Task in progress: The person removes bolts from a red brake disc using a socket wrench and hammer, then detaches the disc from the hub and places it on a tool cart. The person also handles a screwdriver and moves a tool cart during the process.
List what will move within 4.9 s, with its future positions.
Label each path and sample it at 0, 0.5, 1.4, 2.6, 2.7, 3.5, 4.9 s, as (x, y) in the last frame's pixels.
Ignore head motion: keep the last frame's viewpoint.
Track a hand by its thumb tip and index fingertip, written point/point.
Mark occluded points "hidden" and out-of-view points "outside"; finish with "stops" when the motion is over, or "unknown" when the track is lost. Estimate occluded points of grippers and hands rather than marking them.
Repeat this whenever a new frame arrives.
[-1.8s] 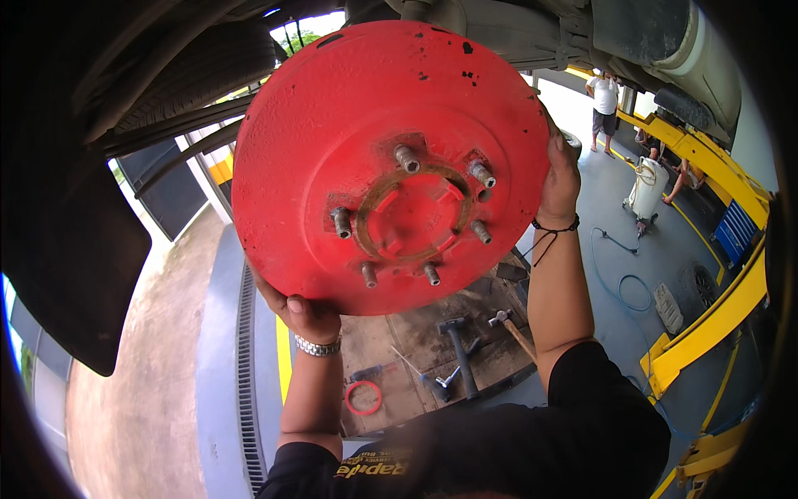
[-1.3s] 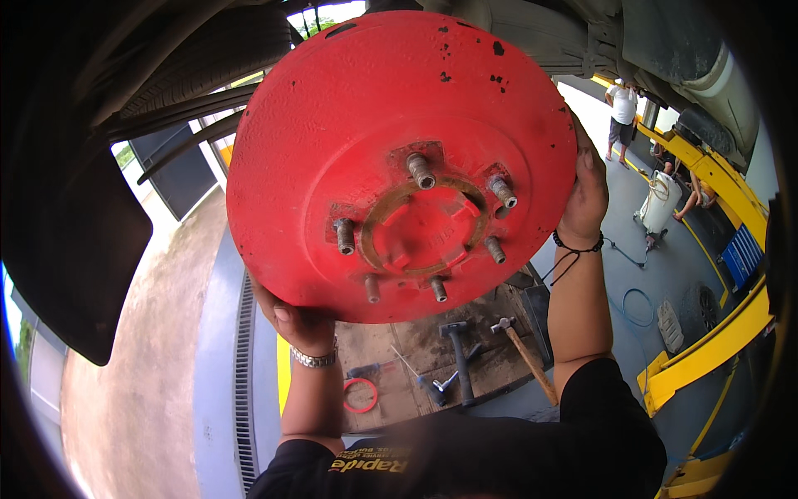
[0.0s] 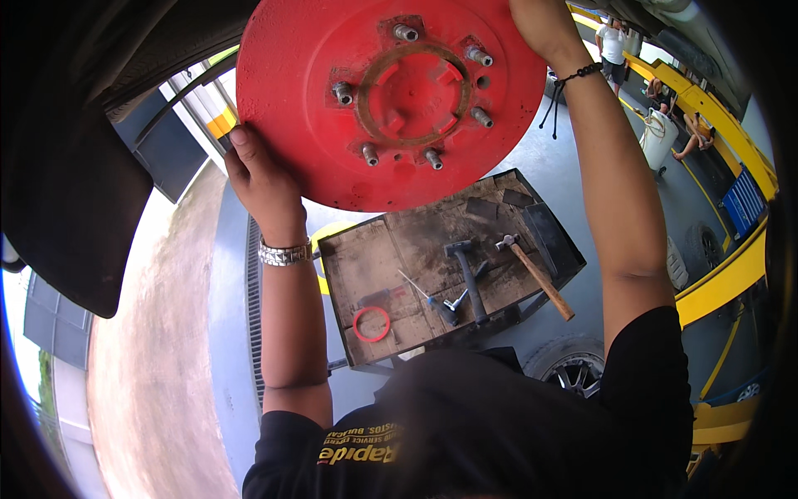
red brake drum: (393, 81) (377, 120) (392, 88) (389, 71) (398, 68) (392, 81) (389, 68)
wooden-handled hammer: (536, 274) (536, 274) (527, 292) (396, 471) (394, 438) (458, 330) (496, 263)
left hand: (231, 129)/(258, 126) (238, 156)/(254, 131) (230, 131)/(261, 125) (305, 104)/(346, 85) (304, 101)/(344, 81) (297, 104)/(333, 90) (250, 170)/(272, 136)
right hand: outside (507, 343)/(508, 346) (526, 292)/(523, 298) (466, 370)/(452, 366) (456, 352)/(446, 348) (448, 333)/(447, 336) outside

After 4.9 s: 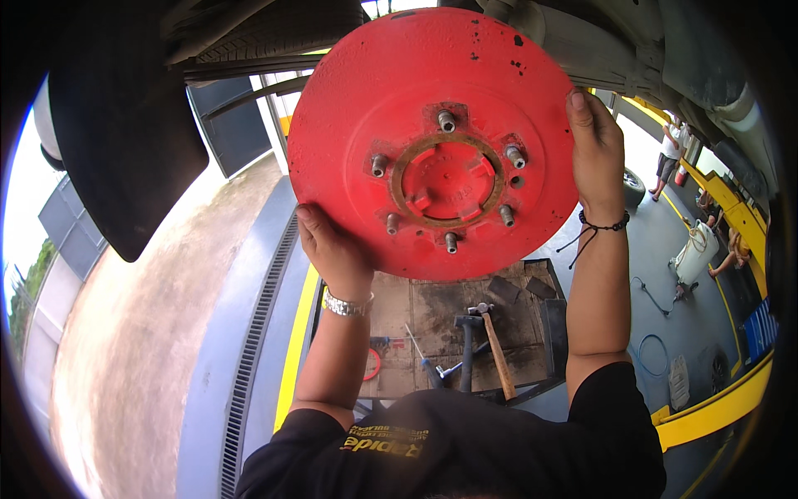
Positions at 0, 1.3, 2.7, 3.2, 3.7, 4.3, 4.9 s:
left hand: (292, 201)/(321, 174) (374, 264)/(348, 236) (269, 140)/(281, 105) (294, 145)/(314, 157) (292, 144)/(313, 160) (299, 137)/(311, 160) (286, 177)/(320, 170)
right hand: (576, 95)/(560, 92) (558, 66)/(483, 18) (593, 206)/(587, 168) (591, 107)/(567, 133) (586, 99)/(563, 127) (572, 96)/(555, 140) (551, 50)/(544, 71)

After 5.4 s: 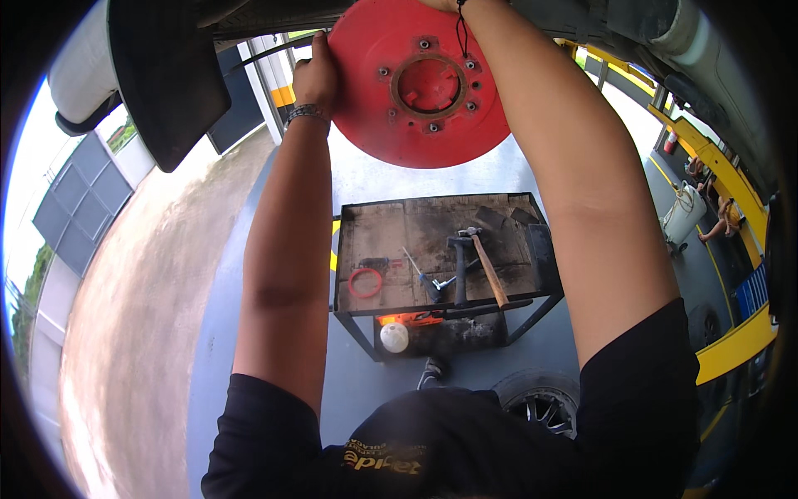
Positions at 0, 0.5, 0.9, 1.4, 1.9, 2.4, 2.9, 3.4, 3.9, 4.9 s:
red brake drum: (421, 77) (422, 85) (429, 81) (450, 236) (445, 283) (421, 218) (431, 225) (447, 229) (443, 224) (454, 213)
black cardboard-lined tool cart: (443, 254) (443, 254) (443, 254) (443, 254) (443, 254) (443, 254) (443, 254) (443, 254) (414, 260) (441, 272)
left hand: (320, 33)/(317, 65) (310, 54)/(309, 74) (325, 60)/(321, 87) (347, 274)/(335, 244) (388, 309)/(356, 284) (382, 228)/(360, 223) (406, 243)/(367, 225) (415, 293)/(420, 279) (357, 304)/(355, 302) (416, 284)/(419, 276)
right hand: outside (513, 24)/(507, 37) (542, 100)/(513, 111) (564, 280)/(550, 248) (521, 271)/(501, 258) (476, 209)/(463, 207) (484, 205)/(470, 224) (487, 188)/(467, 198) (485, 186)/(455, 199) (470, 173)/(455, 183)

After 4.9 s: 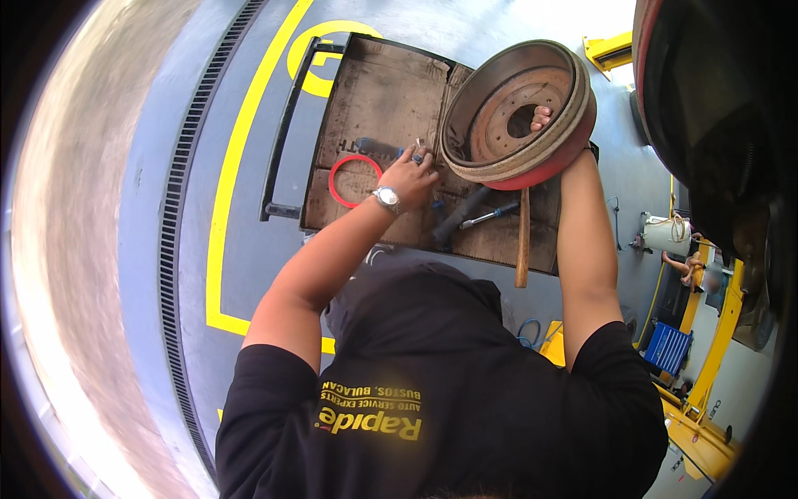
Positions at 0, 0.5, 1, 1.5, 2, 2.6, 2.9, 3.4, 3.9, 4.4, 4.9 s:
red brake drum: (517, 116) (481, 94) (386, 87) (373, 93) (381, 95) stops
red plastic ring: (355, 181) (355, 181) (355, 181) (352, 193) (362, 199) (380, 89) (387, 90) stops
short dark-handled tool: (382, 150) hidden hidden hidden (362, 223) stops
left hand: (425, 185)/(433, 174) (389, 203)/(390, 190) (353, 219)/(360, 210) (331, 212)/(334, 210) (342, 201)/(348, 198) (352, 111)/(372, 102) (406, 193)/(419, 167) (447, 184)/(483, 199) (454, 228)/(454, 211) (421, 253)/(420, 243) (409, 231)/(411, 225)
right hand: (571, 91)/(542, 83) (506, 47)/(484, 50) (374, 37)/(407, 36) (415, 87)/(428, 72) (447, 308)/(444, 303) (414, 321)/(416, 314) (424, 260)/(416, 254) (484, 259)/(488, 199) (622, 218)/(625, 213) unknown

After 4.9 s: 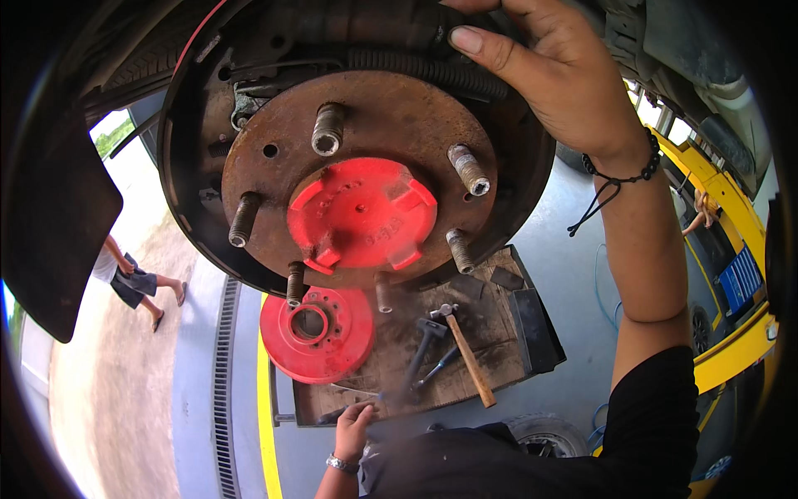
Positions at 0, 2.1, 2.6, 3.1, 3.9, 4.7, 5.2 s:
left hand: (368, 408)/(372, 404) (405, 405)/(402, 405) (390, 421)/(391, 419) (389, 414)/(394, 414) (378, 397)/(383, 385) (373, 409)/(376, 410) (373, 413)/(375, 413)

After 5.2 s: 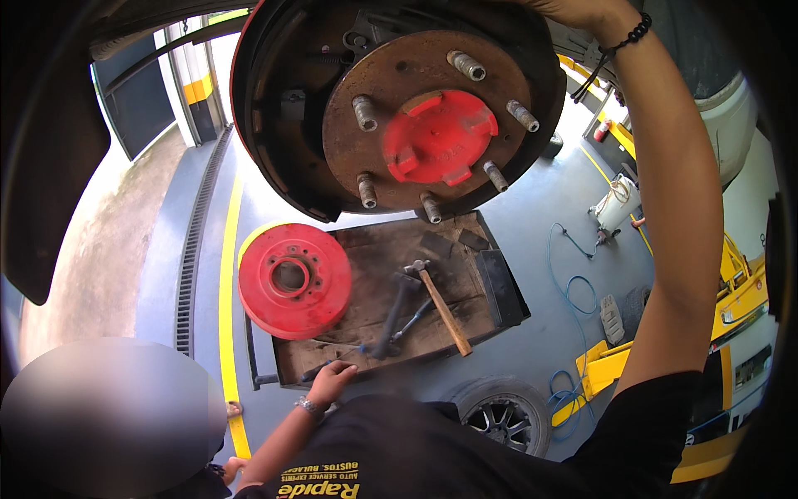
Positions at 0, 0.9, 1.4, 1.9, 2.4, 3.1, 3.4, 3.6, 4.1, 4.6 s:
left hand: (354, 367)/(354, 368) (348, 371)/(348, 373) (349, 375)/(348, 376) (336, 381)/(338, 383) (337, 378)/(339, 379) (331, 382)/(331, 390) (299, 378)/(307, 383) (303, 381)/(310, 385) (307, 300)/(291, 287) (310, 289)/(290, 289)
right hand: outside outside outside (502, 45)/(502, 12) (503, 41)/(502, 18) (546, 153)/(551, 127) (485, 333)/(486, 332) (463, 345)/(468, 343) (452, 340)/(459, 334) (461, 338)/(460, 340)

